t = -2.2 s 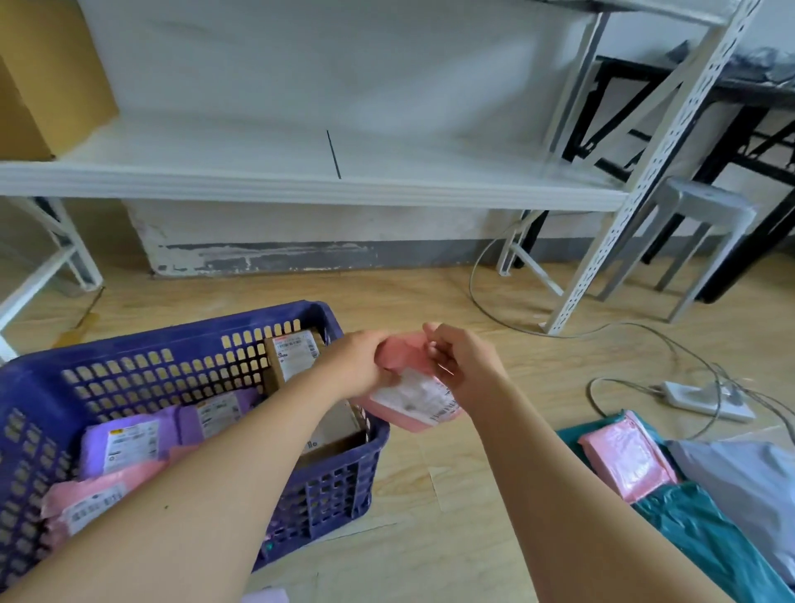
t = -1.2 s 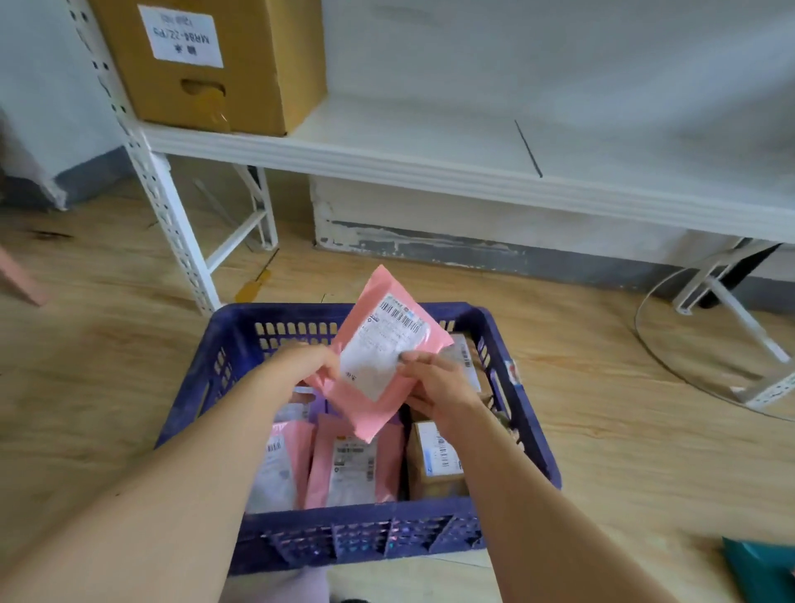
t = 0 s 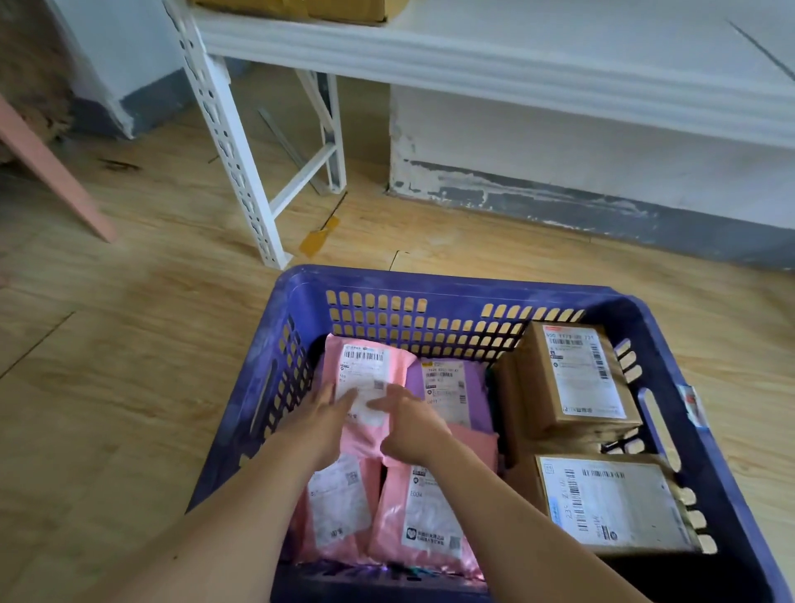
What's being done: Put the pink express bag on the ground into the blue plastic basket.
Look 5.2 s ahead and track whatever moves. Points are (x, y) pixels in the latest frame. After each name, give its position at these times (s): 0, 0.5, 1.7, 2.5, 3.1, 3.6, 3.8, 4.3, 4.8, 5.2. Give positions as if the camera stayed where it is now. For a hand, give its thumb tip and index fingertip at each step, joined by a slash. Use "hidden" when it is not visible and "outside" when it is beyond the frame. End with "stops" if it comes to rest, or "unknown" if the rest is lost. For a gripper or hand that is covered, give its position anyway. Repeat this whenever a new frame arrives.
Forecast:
left hand: (323, 430)/(356, 377) (321, 429)/(331, 372) (565, 378)/(570, 359) outside outside outside outside outside outside outside
right hand: (388, 439)/(367, 397) (379, 444)/(369, 401) (646, 433)/(602, 407) outside outside outside outside outside outside outside

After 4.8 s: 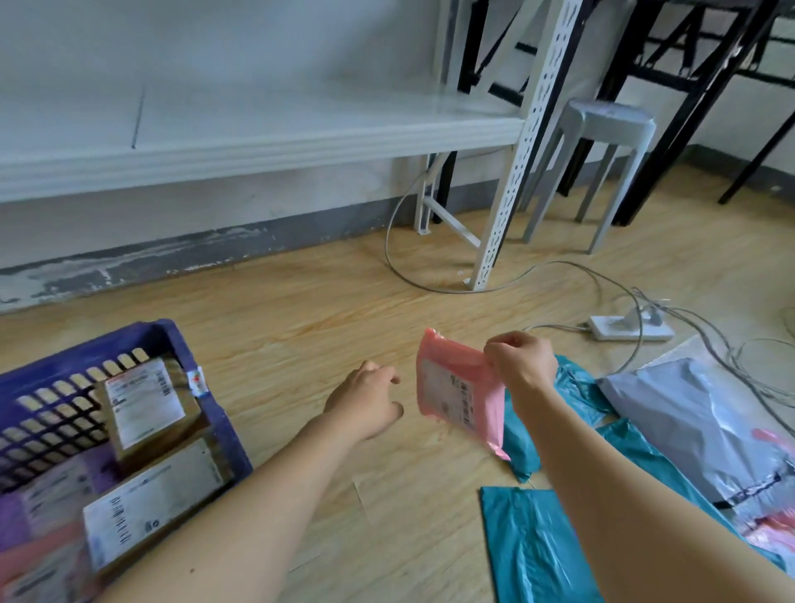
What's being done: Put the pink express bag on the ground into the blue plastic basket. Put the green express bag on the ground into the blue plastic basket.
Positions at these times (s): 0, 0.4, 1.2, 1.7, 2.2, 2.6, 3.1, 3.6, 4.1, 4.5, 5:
pink express bag: (461, 392) (308, 379) (47, 405) outside outside outside outside outside stops
left hand: (401, 400)/(401, 371) (282, 408)/(228, 321) (82, 402)/(51, 405) outside outside outside (4, 591)/(49, 500) (5, 485)/(38, 457) (162, 353)/(176, 323) (380, 370)/(393, 353) (510, 437)/(525, 416)
right hand: (495, 352)/(483, 343) (367, 342)/(357, 336) outside (26, 433)/(41, 394) (9, 489)/outside (30, 515)/(20, 504) (37, 484)/(41, 489) (66, 448)/(46, 446) (255, 388)/(231, 378) (492, 402)/(463, 384) (658, 500)/(627, 479)

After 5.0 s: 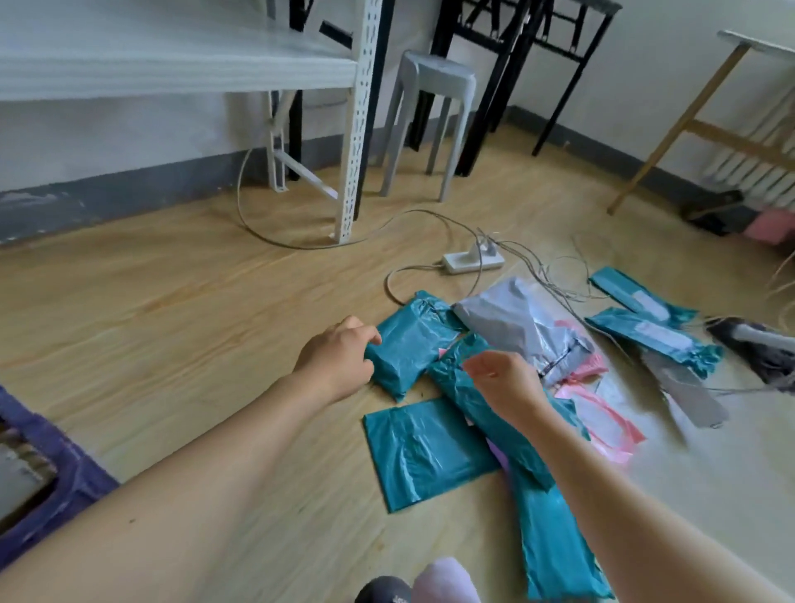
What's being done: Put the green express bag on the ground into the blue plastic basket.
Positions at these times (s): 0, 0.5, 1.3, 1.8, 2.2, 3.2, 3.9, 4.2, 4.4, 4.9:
green express bag: (487, 400) (487, 400) (497, 393) (484, 363) (400, 335) outside outside outside outside outside
left hand: (368, 352)/(380, 333) (436, 407)/(438, 366) (430, 406)/(433, 379) (411, 386)/(413, 360) (325, 361)/(317, 327) outside outside outside outside outside
right hand: (481, 371)/(461, 364) (514, 430)/(499, 408) (496, 431)/(508, 394) (524, 378)/(512, 369) (454, 316)/(430, 311) outside outside outside outside outside

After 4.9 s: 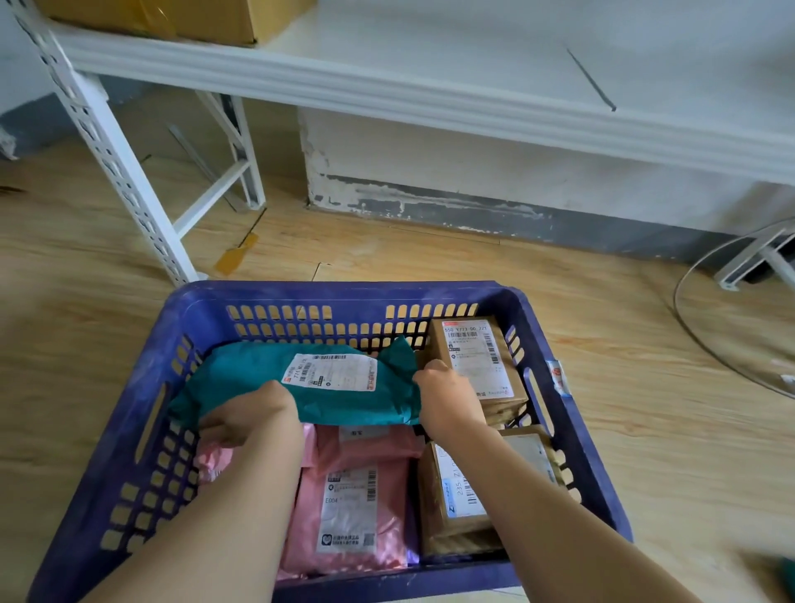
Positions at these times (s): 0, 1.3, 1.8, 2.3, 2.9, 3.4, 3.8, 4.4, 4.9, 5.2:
left hand: (258, 399)/(201, 431) (354, 427)/(329, 369) (374, 390)/(347, 346) (502, 372)/(498, 325) (791, 533)/outside outside outside outside outside outside
right hand: (436, 400)/(414, 380) (392, 419)/(380, 372) (419, 389)/(399, 357) (588, 389)/(561, 358) outside outside outside outside outside outside

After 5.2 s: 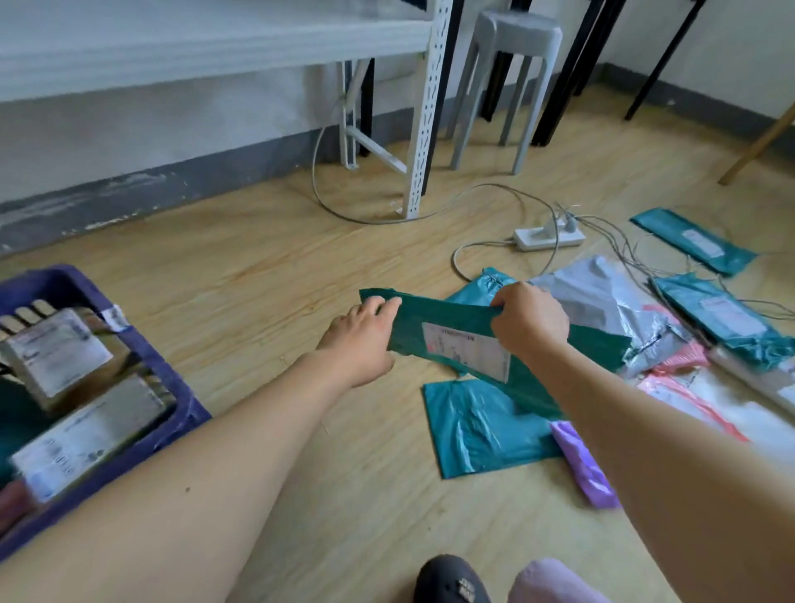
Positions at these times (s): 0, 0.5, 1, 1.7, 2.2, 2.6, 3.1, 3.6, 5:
green express bag: (491, 349) (336, 320) (72, 338) outside outside outside outside outside outside
left hand: (390, 351)/(395, 288) (228, 295)/(239, 277) outside outside outside outside outside outside (183, 315)/(188, 290)
right hand: (514, 315)/(497, 308) (367, 267)/(348, 270) (120, 242)/(96, 213) outside outside outside outside (2, 562)/outside (248, 326)/(227, 306)

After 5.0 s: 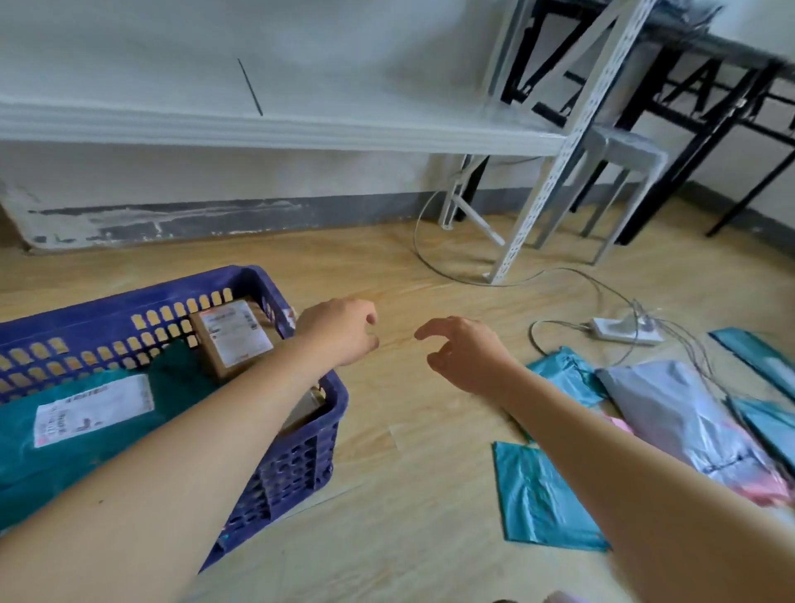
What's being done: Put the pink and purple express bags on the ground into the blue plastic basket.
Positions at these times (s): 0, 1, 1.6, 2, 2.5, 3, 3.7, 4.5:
pink express bag: (620, 425) (620, 425) (622, 444) (612, 410) (624, 417) (602, 403) (519, 247) outside
purple express bag: hidden (687, 576) (687, 576) (687, 576) (678, 584) (673, 535) (564, 346) (210, 315)
left hand: (379, 333)/(378, 313) (555, 408)/(560, 390) (575, 438)/(581, 424) (582, 428)/(605, 395) (597, 410)/(595, 409) (595, 399)/(584, 397) (495, 244)/(485, 245) outside
right hand: (430, 354)/(411, 334) (623, 460)/(608, 449) (609, 510)/(607, 488) (627, 432)/(627, 437) (652, 505)/(652, 507) (675, 499)/(666, 497) (623, 315)/(613, 316) (229, 261)/(198, 264)

